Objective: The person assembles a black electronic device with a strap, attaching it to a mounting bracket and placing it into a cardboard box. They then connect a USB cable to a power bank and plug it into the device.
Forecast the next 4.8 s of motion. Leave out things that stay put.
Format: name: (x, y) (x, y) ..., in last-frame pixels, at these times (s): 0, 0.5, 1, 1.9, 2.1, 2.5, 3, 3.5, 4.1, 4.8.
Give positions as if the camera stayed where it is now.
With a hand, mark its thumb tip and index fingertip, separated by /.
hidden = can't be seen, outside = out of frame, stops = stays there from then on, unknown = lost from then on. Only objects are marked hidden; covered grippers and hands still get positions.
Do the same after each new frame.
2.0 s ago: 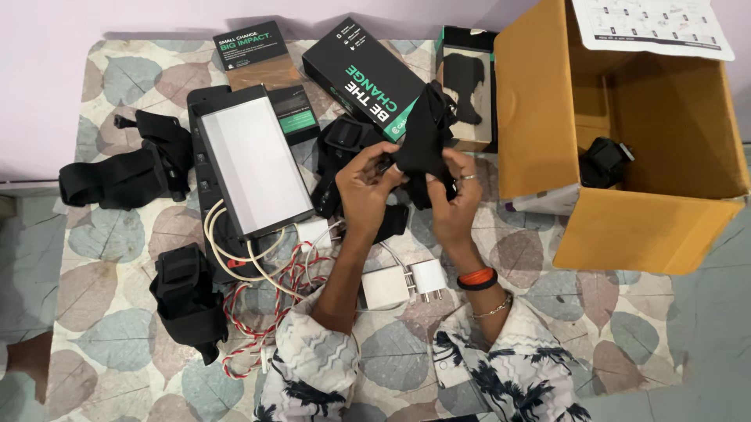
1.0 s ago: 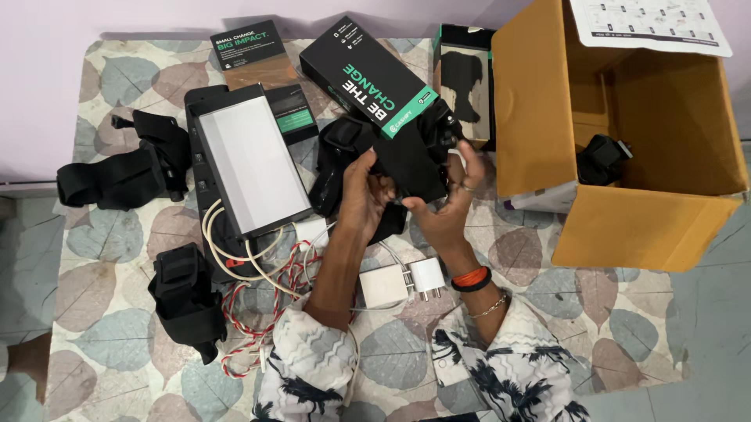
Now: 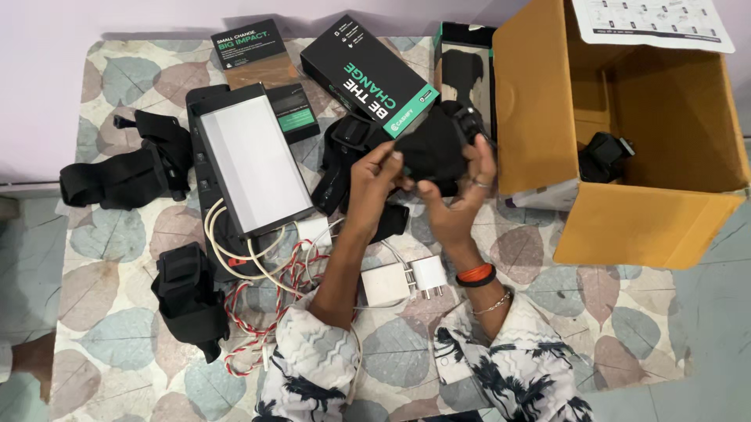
black head strap with phone mount: (437, 145) (427, 145) (428, 149) (428, 151) (426, 150) (436, 158) (433, 164) (440, 165) (438, 163) (447, 162)
left hand: (399, 154)/(410, 144) (381, 149)/(393, 153) (391, 159)/(409, 155) (421, 168)/(400, 124) (419, 169)/(410, 135) (418, 168)/(405, 127) (423, 175)/(420, 151) (436, 188)/(428, 158) (431, 191)/(422, 133) (432, 158)/(414, 127)
right hand: (421, 181)/(480, 139) (423, 174)/(458, 159) (426, 181)/(447, 150) (427, 173)/(436, 159) (429, 175)/(435, 164) (456, 157)/(479, 133) (453, 155)/(470, 139) (452, 157)/(471, 148) (451, 157)/(470, 151) (455, 153)/(469, 141)

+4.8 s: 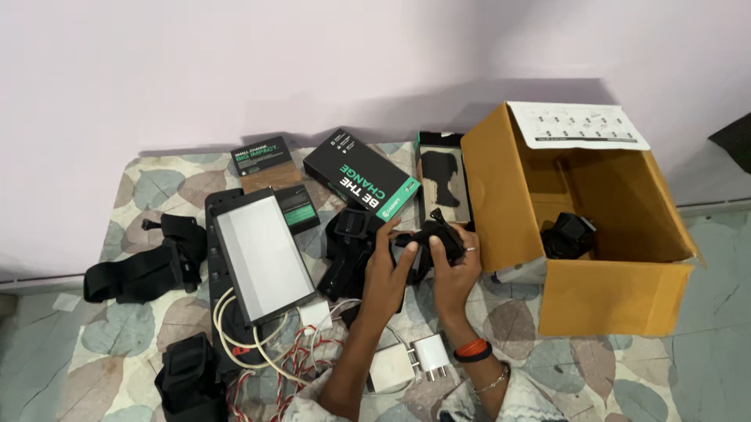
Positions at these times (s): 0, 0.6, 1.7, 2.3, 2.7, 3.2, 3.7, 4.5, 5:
black head strap with phone mount: (427, 246) (424, 244) (410, 234) (405, 236) (401, 237) (380, 239) (360, 244) (377, 244) (394, 250)
left hand: (413, 243)/(397, 217) (398, 241)/(399, 220) (389, 242)/(375, 213) (392, 239)/(383, 215) (400, 244)/(382, 214) (386, 242)/(373, 218) (364, 238)/(357, 224) (384, 245)/(364, 227) (401, 260)/(377, 226)
right hand: (434, 238)/(445, 227) (441, 241)/(455, 233) (429, 252)/(441, 248) (425, 249)/(427, 219) (424, 246)/(419, 225) (401, 257)/(398, 234) (384, 276)/(392, 270) (405, 258)/(408, 272) (412, 260)/(410, 278)

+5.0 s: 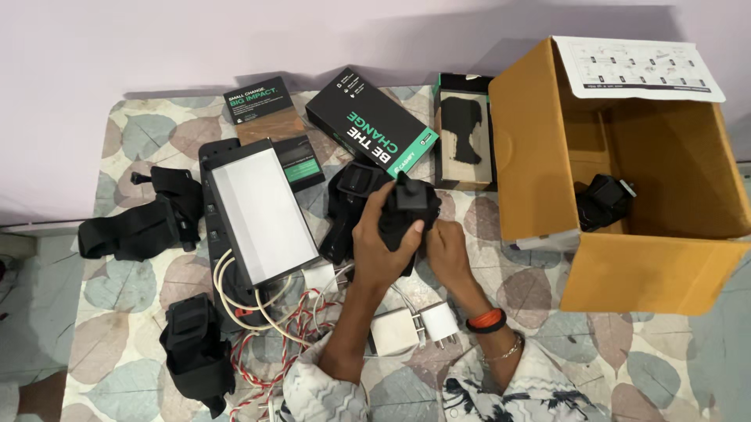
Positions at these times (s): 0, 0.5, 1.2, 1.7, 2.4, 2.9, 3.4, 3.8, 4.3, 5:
black head strap with phone mount: (411, 211) (389, 205) (386, 227) (375, 212) (388, 210) (415, 219) (377, 211) (405, 214) (403, 211) (390, 210)
left hand: (418, 223)/(392, 184) (394, 202)/(376, 182) (398, 235)/(362, 207) (377, 200)/(365, 184) (393, 212)/(370, 190) (425, 237)/(398, 194) (378, 201)/(363, 186) (416, 227)/(386, 189) (411, 223)/(383, 186) (398, 216)/(373, 186)
right hand: (429, 221)/(426, 240) (418, 220)/(421, 235) (413, 227)/(420, 241) (410, 225)/(413, 229) (422, 222)/(423, 235) (429, 227)/(431, 237) (413, 224)/(412, 231) (427, 216)/(425, 231) (425, 221)/(424, 235) (420, 219)/(422, 237)

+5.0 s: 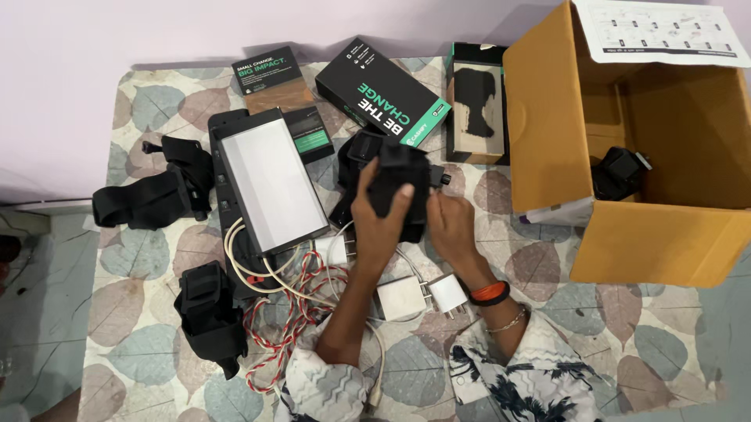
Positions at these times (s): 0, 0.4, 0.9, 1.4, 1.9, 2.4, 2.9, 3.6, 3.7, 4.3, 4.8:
black head strap with phone mount: (400, 183) (386, 187) (411, 181) (396, 175) (431, 189) (400, 178) (400, 181) (421, 195) (413, 191) (406, 188) (400, 181)
left hand: (408, 187)/(383, 158) (387, 171)/(378, 158) (422, 197)/(395, 160) (407, 186)/(388, 156) (436, 213)/(416, 165) (406, 189)/(366, 151) (406, 188)/(374, 152) (431, 206)/(404, 170) (422, 198)/(397, 162) (415, 190)/(389, 157) (404, 183)/(379, 156)
right hand: (431, 193)/(432, 211) (424, 197)/(429, 209) (438, 190)/(442, 211) (419, 199)/(419, 197) (475, 180)/(482, 153) (444, 187)/(447, 179) (450, 179)/(445, 164) (462, 170)/(452, 201) (463, 172)/(452, 190) (454, 172)/(441, 189) (447, 173)/(433, 182)

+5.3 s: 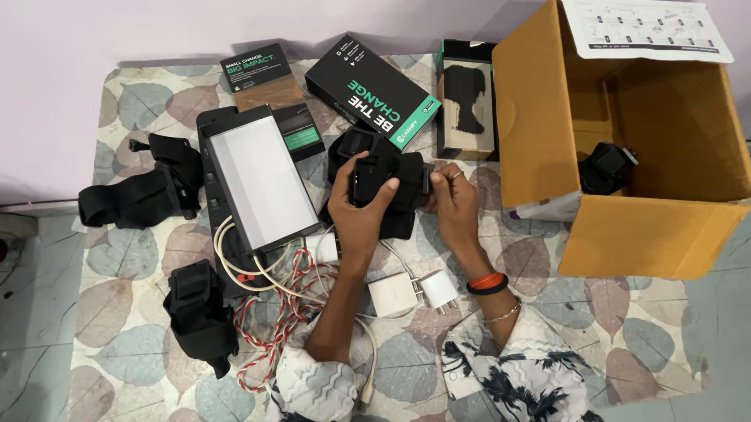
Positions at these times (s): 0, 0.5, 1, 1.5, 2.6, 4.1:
black head strap with phone mount: (391, 181) (390, 181) (393, 182) (383, 178) (390, 179) (560, 112)
left hand: (394, 182)/(368, 154) (392, 181)/(367, 156) (400, 185)/(373, 155) (385, 177)/(362, 154) (392, 180)/(365, 154) (542, 152)/(517, 128)
right hand: (434, 172)/(431, 183) (433, 171)/(429, 183) (439, 170)/(428, 194) (429, 176)/(424, 181) (440, 172)/(429, 172) (588, 148)/(635, 77)

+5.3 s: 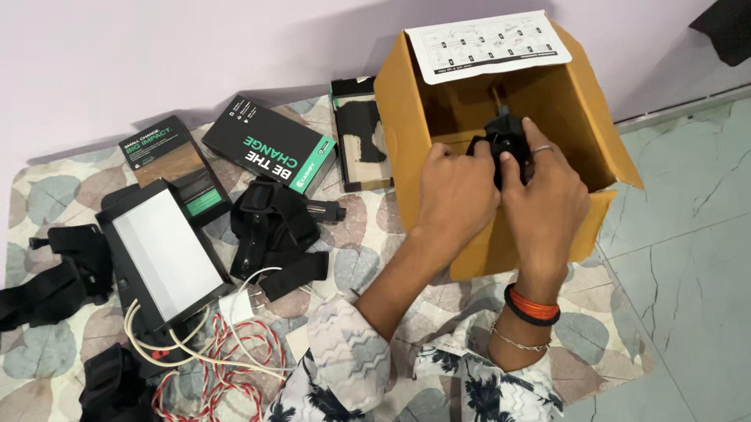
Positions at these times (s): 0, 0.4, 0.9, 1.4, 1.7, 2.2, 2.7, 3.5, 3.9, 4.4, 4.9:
black head strap with phone mount: (499, 143) (495, 148) (494, 145) (498, 151) (478, 141) stops
black head strap with phone mount: (275, 229) (275, 229) (275, 229) (275, 229) (275, 229) (275, 229) (275, 229) (275, 229) (275, 229) (281, 218) (288, 204)
black-framed white LED light panel: (167, 253) (167, 253) (167, 253) (167, 253) (167, 253) (167, 253) (167, 253) (167, 253) (167, 253) (185, 240) (198, 231)
large white charger with cable: (332, 332) (332, 332) (332, 332) (332, 332) (332, 332) (335, 323) (336, 294) (318, 297) (307, 299) (325, 285) (364, 256)
small white plug adapter: (364, 322) (364, 322) (364, 322) (364, 322) (364, 322) (364, 322) (371, 322) (361, 329) (355, 333) (364, 330) (394, 307)
white plug with red-white twisted cord: (236, 308) (236, 308) (236, 308) (236, 308) (236, 308) (236, 308) (236, 308) (240, 308) (241, 309) (268, 283) (308, 252)
cream USB cable: (169, 347) (169, 347) (169, 347) (169, 347) (169, 347) (169, 347) (169, 347) (169, 347) (169, 347) (206, 371) (207, 365)
left hand: (490, 180)/(479, 166) (496, 167)/(481, 179) (496, 167)/(492, 168) (474, 201)/(479, 168) (384, 229)/(389, 197) (331, 362)/(345, 314) (334, 318)/(325, 281) (279, 284)/(279, 271) (123, 271)/(122, 262) (168, 285)/(159, 266) (213, 270)/(223, 256)
right hand: (506, 155)/(529, 120) (506, 154)/(516, 132) (508, 153)/(512, 137) (504, 154)/(509, 134) (454, 169)/(457, 139) (319, 256)/(311, 226) (293, 300)/(287, 250) (228, 328)/(211, 277) (234, 357)/(208, 344) (247, 331)/(242, 314) (289, 284)/(287, 278)

